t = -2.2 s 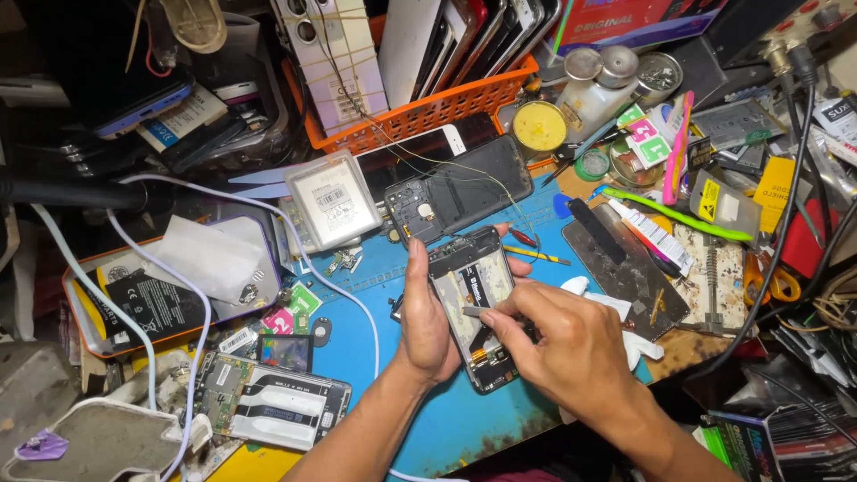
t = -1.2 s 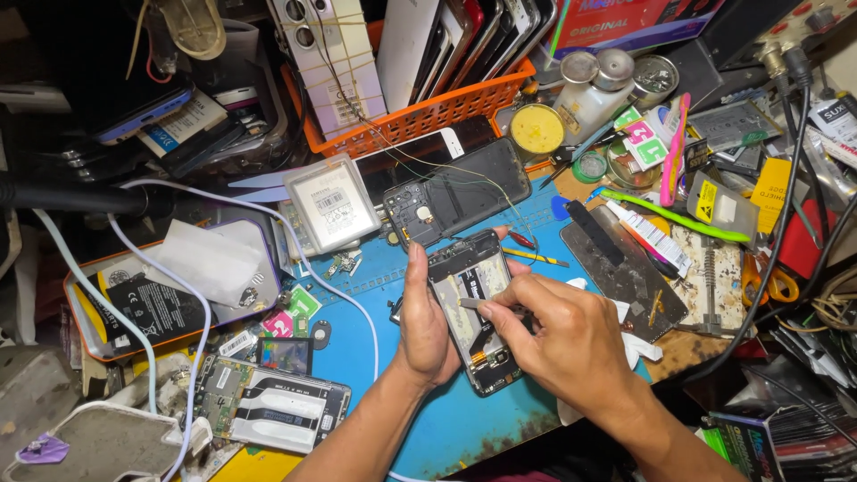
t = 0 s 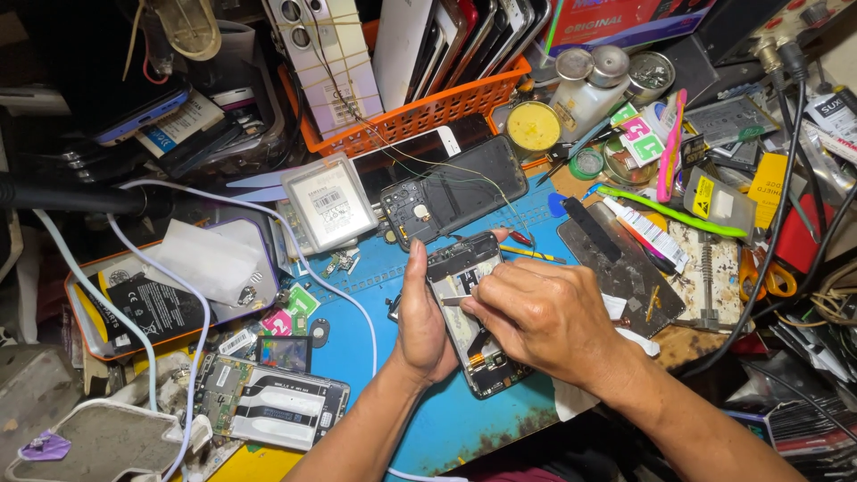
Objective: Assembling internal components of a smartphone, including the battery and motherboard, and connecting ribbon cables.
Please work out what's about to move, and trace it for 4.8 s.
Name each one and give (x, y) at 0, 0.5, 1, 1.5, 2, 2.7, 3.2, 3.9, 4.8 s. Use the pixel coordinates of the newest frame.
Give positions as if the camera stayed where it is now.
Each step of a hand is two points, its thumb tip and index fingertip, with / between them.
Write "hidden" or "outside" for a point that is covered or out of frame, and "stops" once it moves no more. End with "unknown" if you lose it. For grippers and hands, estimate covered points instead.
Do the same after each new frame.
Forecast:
thin metal scraper blade: (455, 303) (466, 322) (526, 313) (645, 414) (633, 421) (620, 425) (611, 428) (460, 321) (455, 301)
right hand: (467, 297)/(492, 312) (478, 322)/(508, 329) (548, 327)/(543, 323) (637, 421)/(602, 374) (643, 448)/(592, 381) (614, 439)/(588, 378) (630, 446)/(615, 413) (490, 357)/(468, 318) (471, 337)/(460, 299)

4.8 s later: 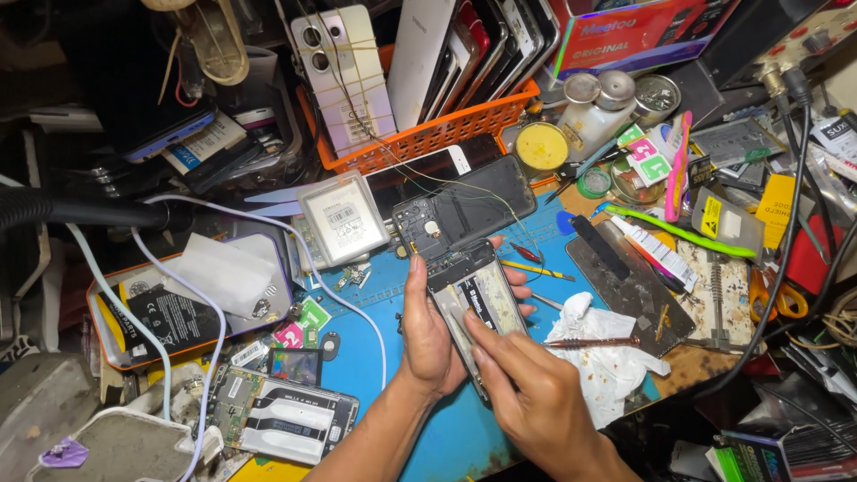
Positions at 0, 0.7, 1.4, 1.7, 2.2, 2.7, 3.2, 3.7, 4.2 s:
opened smartphone frame: (479, 316) (479, 317) (481, 319) (481, 319) (482, 318) (482, 319) (489, 333) stops
thin metal scraper blade: (462, 319) (456, 309) (473, 323) (464, 309) (463, 313) (455, 298) (488, 300) (482, 297) (476, 294)
left hand: (415, 256)/(501, 242) (417, 258)/(503, 245) (417, 257)/(505, 242) (419, 258)/(503, 243) (420, 258)/(504, 244) (422, 260)/(505, 245) (430, 254)/(511, 250) (441, 256)/(522, 261) (432, 256)/(513, 256)
right hand: (477, 354)/(467, 317) (472, 344)/(463, 308) (490, 362)/(477, 325) (479, 343)/(466, 309) (481, 350)/(468, 314) (472, 332)/(457, 298) (515, 317)/(499, 294) (486, 314)/(472, 297) (494, 308)/(485, 293)

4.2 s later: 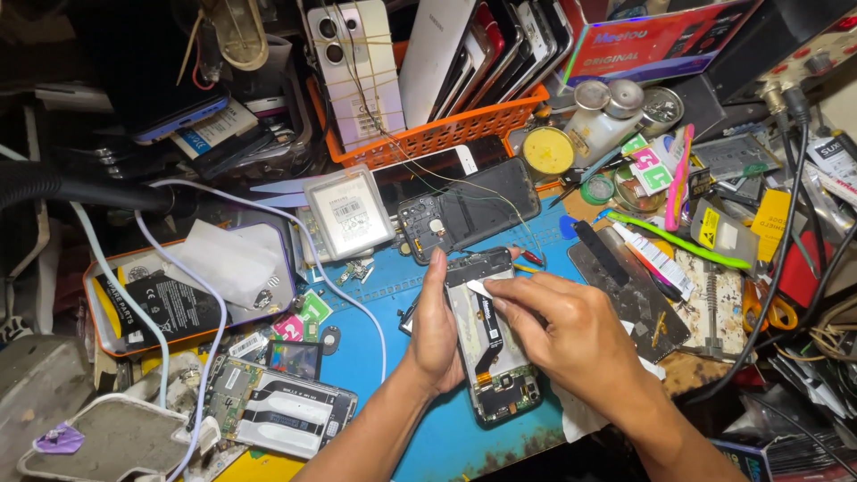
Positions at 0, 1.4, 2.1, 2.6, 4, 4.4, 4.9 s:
thin metal scraper blade: (479, 289) (499, 285) (463, 288) (498, 287) (656, 407) (653, 410) (649, 414)
right hand: (496, 304)/(488, 288) (517, 300)/(502, 275) (476, 300)/(473, 287) (512, 304)/(504, 277) (647, 416)/(621, 367) (644, 444)/(621, 372) (663, 437)/(647, 408)

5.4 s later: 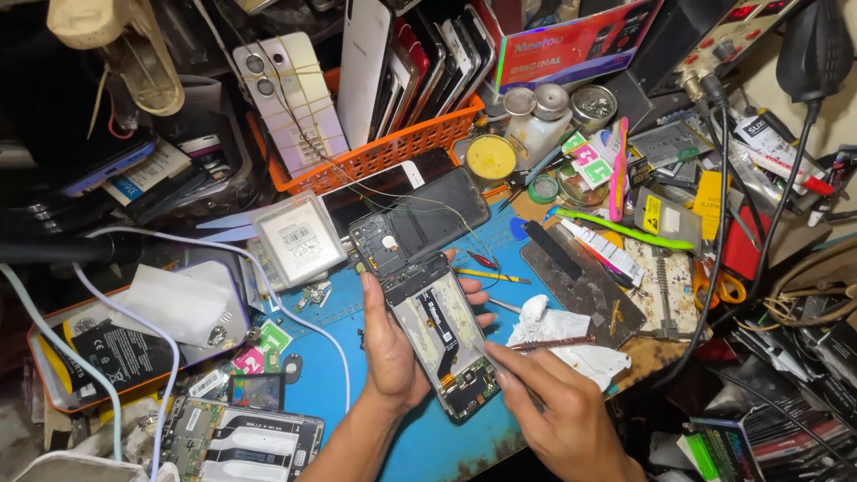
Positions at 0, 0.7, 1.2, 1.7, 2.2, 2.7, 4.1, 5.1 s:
thin metal scraper blade: (485, 352) (466, 343) (461, 319) (462, 322) (456, 302) (476, 336) stops
right hand: (505, 377)/(490, 341) (481, 380)/(471, 344) (475, 351)/(465, 316) (475, 358)/(464, 322) (471, 336)/(460, 302) (490, 365)/(479, 336) (491, 374)/(479, 341) (485, 365)/(472, 336)

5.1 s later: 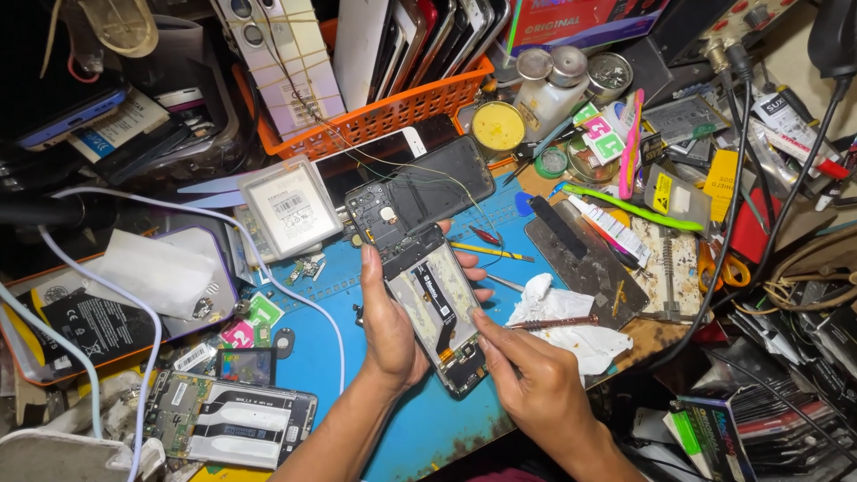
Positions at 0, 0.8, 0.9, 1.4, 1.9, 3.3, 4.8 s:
thin metal scraper blade: (473, 316) (464, 295) (469, 311) (475, 315) (472, 297) (461, 277) (455, 283)
left hand: (364, 248)/(450, 228) (363, 248)/(446, 226) (361, 248)/(446, 226) (363, 250)/(448, 228) (362, 249)/(446, 226) (369, 252)/(447, 230) (368, 251)/(460, 245)
right hand: (486, 344)/(474, 315) (477, 326)/(467, 297) (482, 342)/(470, 309) (483, 338)/(482, 323) (480, 319)/(478, 305) (469, 294)/(466, 278) (465, 308)/(461, 293)

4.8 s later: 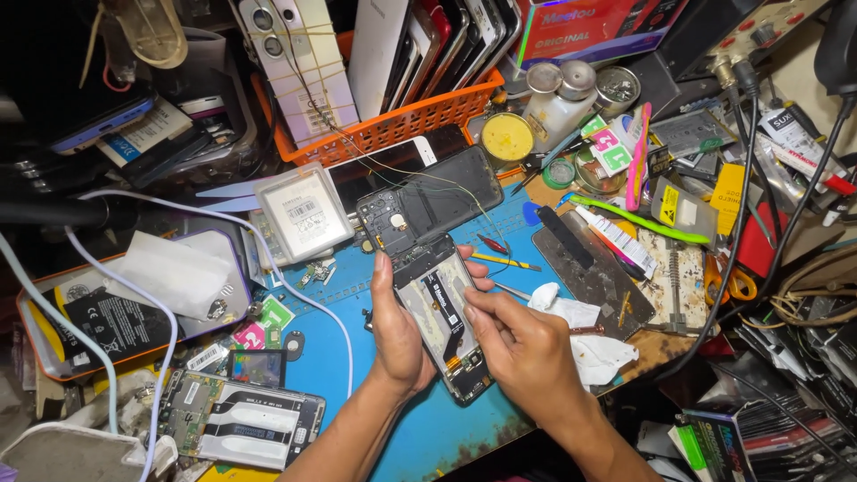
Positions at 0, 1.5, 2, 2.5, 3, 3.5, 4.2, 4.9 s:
thin metal scraper blade: (462, 289) (458, 292) (449, 279) (549, 311) (598, 383) (603, 378) (609, 372) (636, 403)
right hand: (472, 315)/(468, 299) (465, 316)/(463, 298) (456, 297)/(453, 277) (556, 335)/(558, 304) (606, 393)/(598, 354) (634, 411)/(601, 363) (624, 404)/(612, 359) (633, 431)/(635, 366)

